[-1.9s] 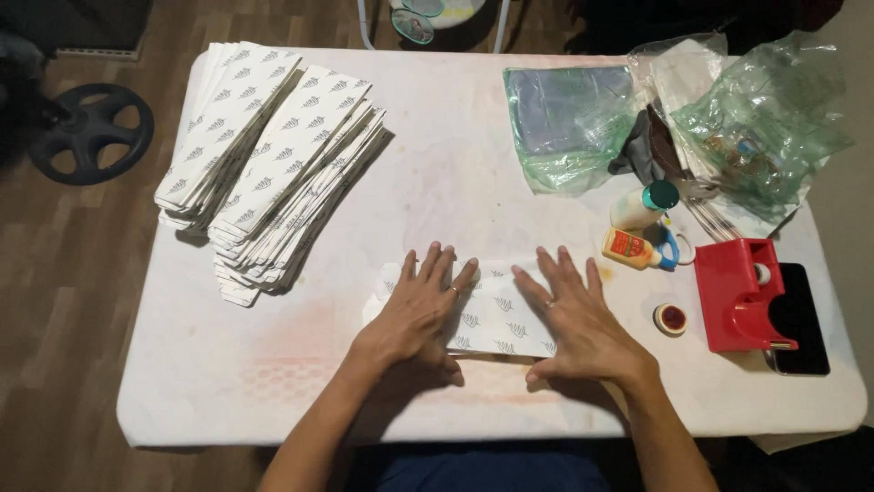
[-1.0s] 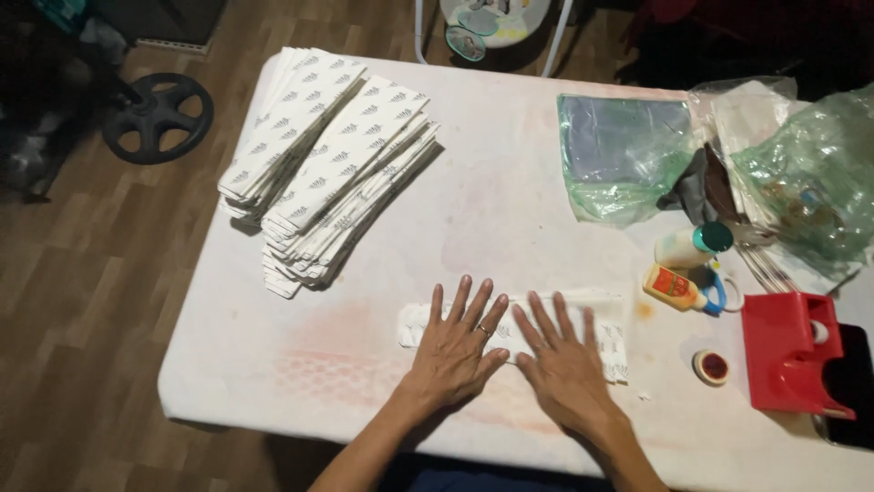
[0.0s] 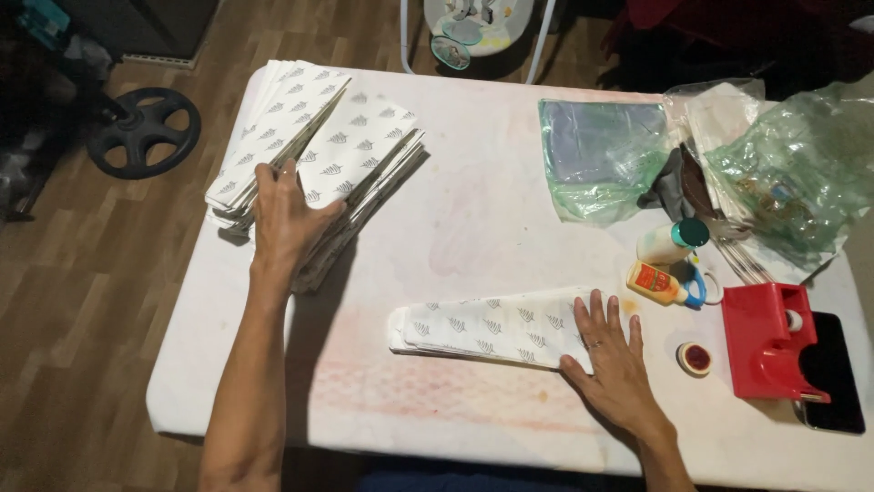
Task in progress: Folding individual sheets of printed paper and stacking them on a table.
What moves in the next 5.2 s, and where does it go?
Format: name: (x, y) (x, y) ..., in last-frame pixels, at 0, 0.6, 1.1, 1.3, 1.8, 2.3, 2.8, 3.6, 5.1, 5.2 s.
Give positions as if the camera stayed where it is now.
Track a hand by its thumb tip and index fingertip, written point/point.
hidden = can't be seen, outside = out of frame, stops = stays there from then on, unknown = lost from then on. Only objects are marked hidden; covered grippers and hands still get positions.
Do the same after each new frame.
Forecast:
bundle of printed paper sleeves: (341, 157) (497, 321) (479, 359) (404, 386) (383, 368) (454, 382) (281, 382) (406, 392) (346, 379) (401, 389)
printed paper sleeve: hidden hidden (558, 345) (531, 340) (512, 327) hidden hidden hidden hidden hidden
left hand: (342, 204)/(290, 166) (422, 379)/(423, 318) (410, 410)/(408, 343) (331, 432)/(331, 367) (301, 439)/(311, 377) (390, 432)/(393, 368) (206, 478)/(200, 409) (339, 442)/(341, 377) (276, 449)/(271, 383) (316, 445)/(327, 377)
right hand: (561, 357)/(577, 300) (563, 312)/(564, 284) (569, 334)/(566, 320) (597, 337)/(603, 320) (589, 330)/(590, 326) (556, 360)/(552, 345) (632, 330)/(628, 319) (569, 358)/(571, 344) (618, 322)/(615, 310) (554, 352)/(552, 342)

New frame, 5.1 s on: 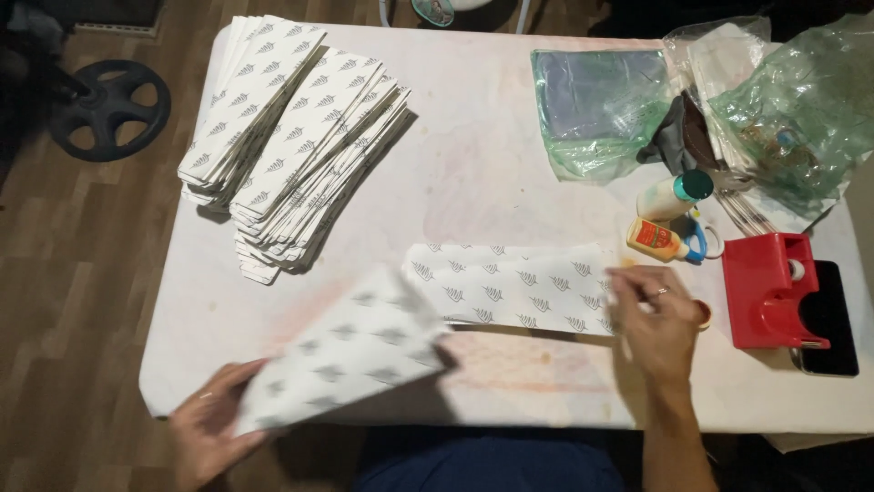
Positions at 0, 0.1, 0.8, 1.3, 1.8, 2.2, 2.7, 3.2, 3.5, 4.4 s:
small stack of printed paper sleeves: (505, 291) (505, 291) (505, 291) (505, 291) (505, 291) (505, 291) (505, 291) (524, 284) (515, 290) (501, 305)
bundle of printed paper sleeves: (341, 355) (399, 362) (395, 370) (377, 358) (424, 366) (271, 365) (487, 315) hidden hidden hidden
left hand: (275, 429)/(265, 363) (316, 423)/(322, 355) (317, 423)/(315, 359) (302, 429)/(299, 359) (358, 419)/(357, 351) (199, 451)/(181, 384) (427, 358)/(429, 287) (478, 353)/(492, 237) (450, 329)/(480, 243) (448, 290)/(437, 235)
right hand: (617, 281)/(613, 270) (553, 315)/(551, 306) (588, 306)/(589, 293) (557, 302)/(553, 293) (543, 325)/(545, 303) (623, 274)/(621, 265) (593, 303)/(594, 294) (535, 342)/(551, 245) (560, 328)/(519, 247) (549, 304)/(556, 257)

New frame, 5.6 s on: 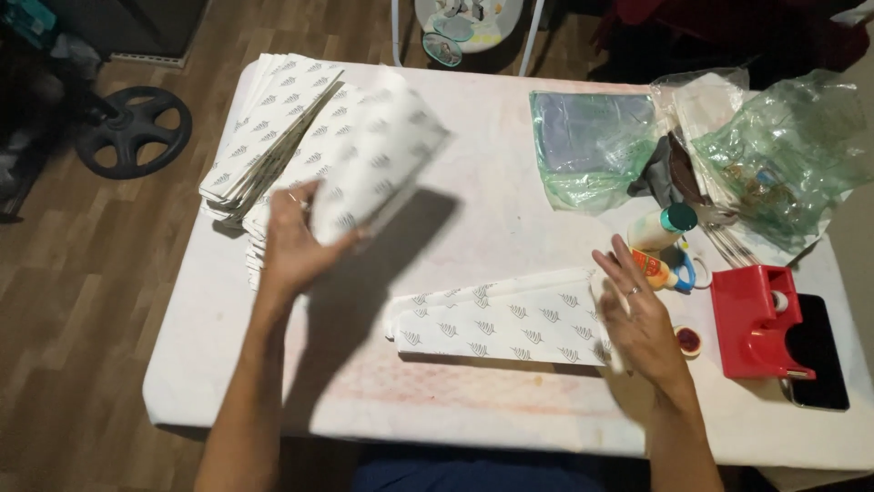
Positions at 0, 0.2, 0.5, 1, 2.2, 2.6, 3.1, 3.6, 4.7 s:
bundle of printed paper sleeves: (376, 157) (478, 272) (487, 320) (465, 342) (419, 396) (306, 392) (453, 386) (290, 396) (334, 388)
left hand: (366, 235)/(318, 182) (422, 333)/(409, 273) (438, 393)/(427, 316) (403, 406)/(391, 334) (368, 447)/(362, 367) (258, 473)/(240, 383) (401, 441)/(400, 358) (239, 479)/(221, 390) (286, 465)/(274, 376)
right hand: (600, 291)/(588, 251) (599, 262)/(580, 235) (563, 301)/(563, 290) (579, 315)/(578, 302) (570, 343)/(575, 318) (614, 310)/(617, 292) (546, 353)/(541, 332) (613, 314)/(617, 289) (597, 307)/(596, 296)

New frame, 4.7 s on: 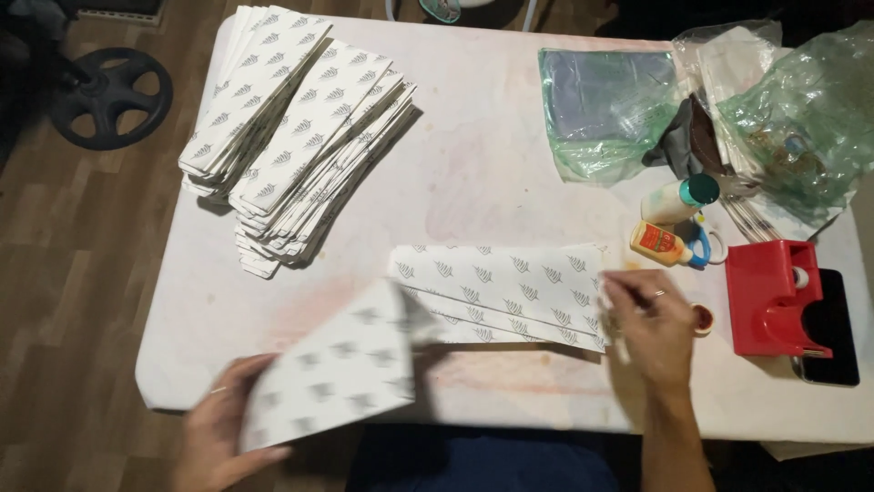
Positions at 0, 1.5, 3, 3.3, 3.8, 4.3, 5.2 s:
small stack of printed paper sleeves: (498, 301) (498, 301) (522, 295) (516, 295) (507, 300) (528, 299) (528, 299)
bundle of printed paper sleeves: (335, 372) (452, 372) hidden hidden hidden hidden hidden
bundle of printed paper sleeves: hidden hidden (316, 124) (316, 124) (316, 124) (320, 116) (462, 224)
left hand: (288, 451)/(272, 360) (379, 428)/(373, 341) (459, 339)/(485, 244) (466, 340)/(486, 252) (497, 317)/(491, 264) (333, 141)/(277, 110) (416, 279)/(387, 219)
right hand: (610, 286)/(608, 274) (564, 321)/(561, 302) (572, 336)/(513, 256) (568, 331)/(516, 246) (530, 309)/(527, 262) (581, 308)/(600, 250) (616, 260)/(608, 229)

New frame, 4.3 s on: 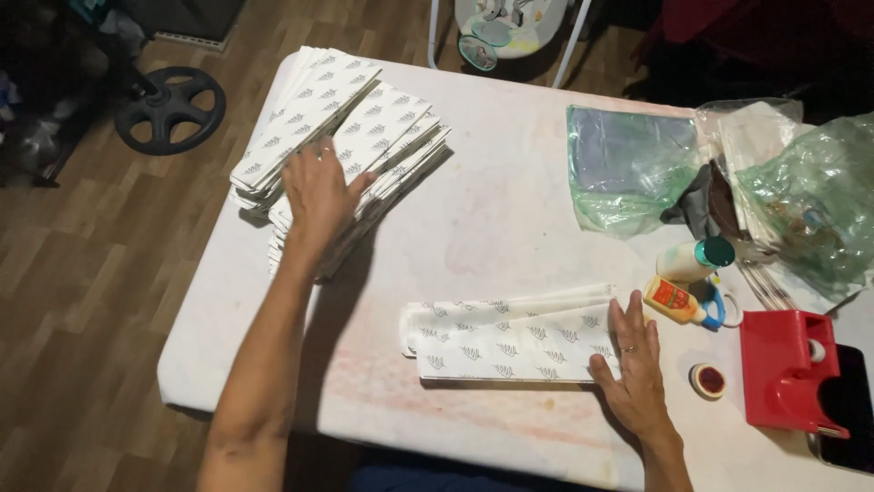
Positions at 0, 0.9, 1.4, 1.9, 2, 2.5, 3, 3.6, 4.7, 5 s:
bundle of printed paper sleeves: (362, 148) (483, 260) (514, 350) (511, 366) (512, 367) (383, 382) (433, 383) (423, 394) (454, 390) (406, 396)
left hand: (370, 170)/(324, 139) (434, 307)/(414, 248) (452, 392)/(452, 319) (446, 406)/(445, 336) (445, 402)/(446, 335) (322, 424)/(323, 354) (375, 429)/(379, 358) (358, 437)/(360, 362) (398, 436)/(403, 361) (343, 441)/(349, 366)
right hand: (591, 355)/(614, 300) (629, 311)/(623, 280) (595, 347)/(598, 335) (591, 357)/(592, 346) (592, 359)/(591, 349) (638, 345)/(637, 332) (539, 381)/(542, 346) (596, 356)/(595, 347) (556, 373)/(553, 363) (588, 367)/(595, 348)

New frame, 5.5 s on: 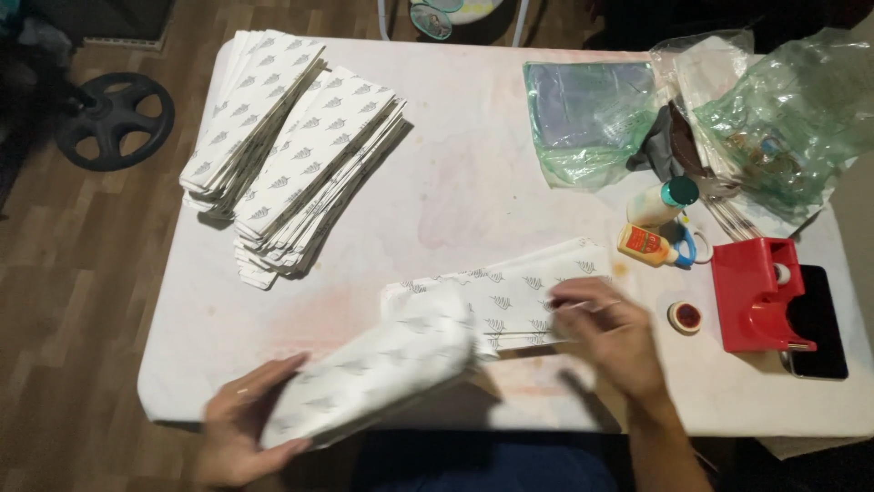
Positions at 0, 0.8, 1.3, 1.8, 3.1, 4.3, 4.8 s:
bundle of printed paper sleeves: (371, 372) (507, 313) hidden hidden hidden hidden hidden
printed paper sleeve: hidden (801, 358) (487, 337) (488, 354) (445, 369) hidden hidden
left hand: (309, 439)/(298, 362) (485, 352)/(486, 292) (467, 398)/(485, 295) (445, 415)/(434, 319) (404, 425)/(390, 330) (491, 379)/(493, 260) (462, 342)/(478, 257)
right hand: (561, 311)/(552, 295) (831, 438)/(837, 404) (584, 321)/(584, 306) (554, 319)/(549, 306) (578, 322)/(582, 295) (544, 365)/(539, 256) (561, 329)/(514, 255)

